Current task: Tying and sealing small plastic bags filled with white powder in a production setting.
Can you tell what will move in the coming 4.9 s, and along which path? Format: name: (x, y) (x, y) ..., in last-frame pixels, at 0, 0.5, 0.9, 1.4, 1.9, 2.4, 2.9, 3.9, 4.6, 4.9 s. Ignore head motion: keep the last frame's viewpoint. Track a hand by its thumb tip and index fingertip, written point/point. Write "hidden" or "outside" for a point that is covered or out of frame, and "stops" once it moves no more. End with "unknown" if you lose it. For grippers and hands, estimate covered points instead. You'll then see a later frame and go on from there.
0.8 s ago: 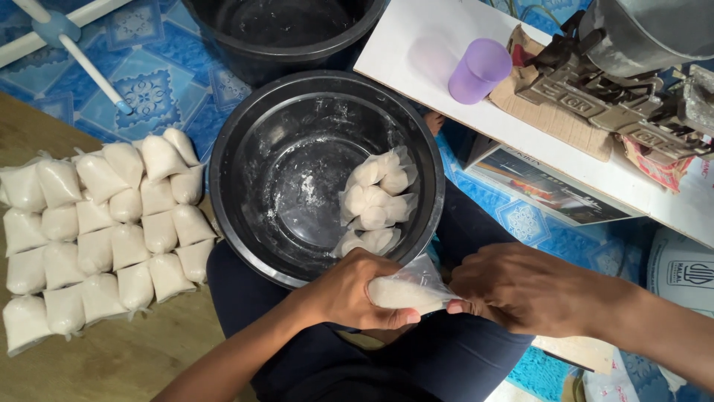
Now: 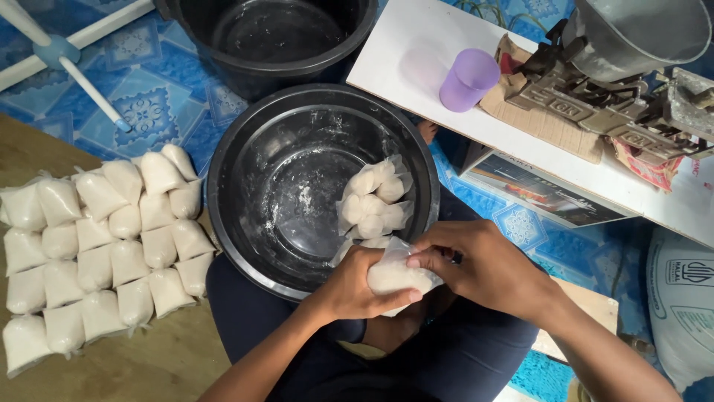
small plastic bag of white powder: (399, 278) (404, 282) (402, 290) (403, 310) (403, 326) (401, 299) (422, 265) (437, 238) (437, 230) (438, 236)
left hand: (419, 295)/(390, 287) (417, 288)/(386, 291) (421, 305)/(388, 301) (417, 330)/(391, 319) (413, 342)/(415, 319) (413, 296)/(408, 298) (432, 272)/(436, 234) (422, 240)/(400, 223) (422, 246)/(399, 218) (410, 237)/(398, 229)
right hand: (413, 262)/(408, 256) (422, 268)/(427, 249) (405, 323)/(462, 299) (424, 318)/(467, 316) (439, 331)/(478, 327) (438, 275)/(432, 257) (453, 268)/(446, 271) (450, 229)/(458, 232) (450, 227)/(457, 225) (444, 226)/(453, 224)

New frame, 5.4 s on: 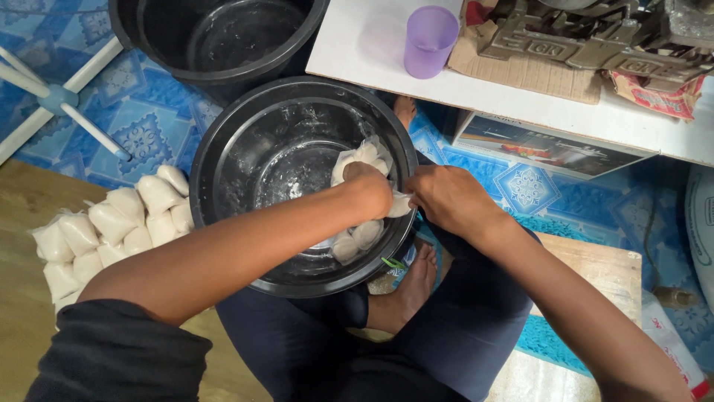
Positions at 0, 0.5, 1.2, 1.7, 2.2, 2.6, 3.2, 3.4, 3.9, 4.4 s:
small plastic bag of white powder: (399, 204) (396, 208) (396, 234) (396, 241) (393, 240) (381, 238) (382, 249) (383, 246) (384, 231) (380, 229)
left hand: (371, 204)/(377, 194) (379, 207)/(380, 197) (384, 224)/(377, 223) (384, 242)/(372, 244) (370, 242)/(359, 249) (371, 244)/(356, 241) (372, 233)/(359, 245) (371, 235)/(362, 244) (371, 228)/(363, 233) (365, 229)/(360, 230)
right hand: (410, 201)/(416, 198) (390, 222)/(403, 203) (413, 222)/(423, 228) (407, 232)/(428, 239) (415, 232)/(428, 240) (395, 239)/(413, 255) (391, 250)/(418, 257) (393, 245)/(416, 250) (393, 236)/(417, 240) (389, 233)/(414, 238)

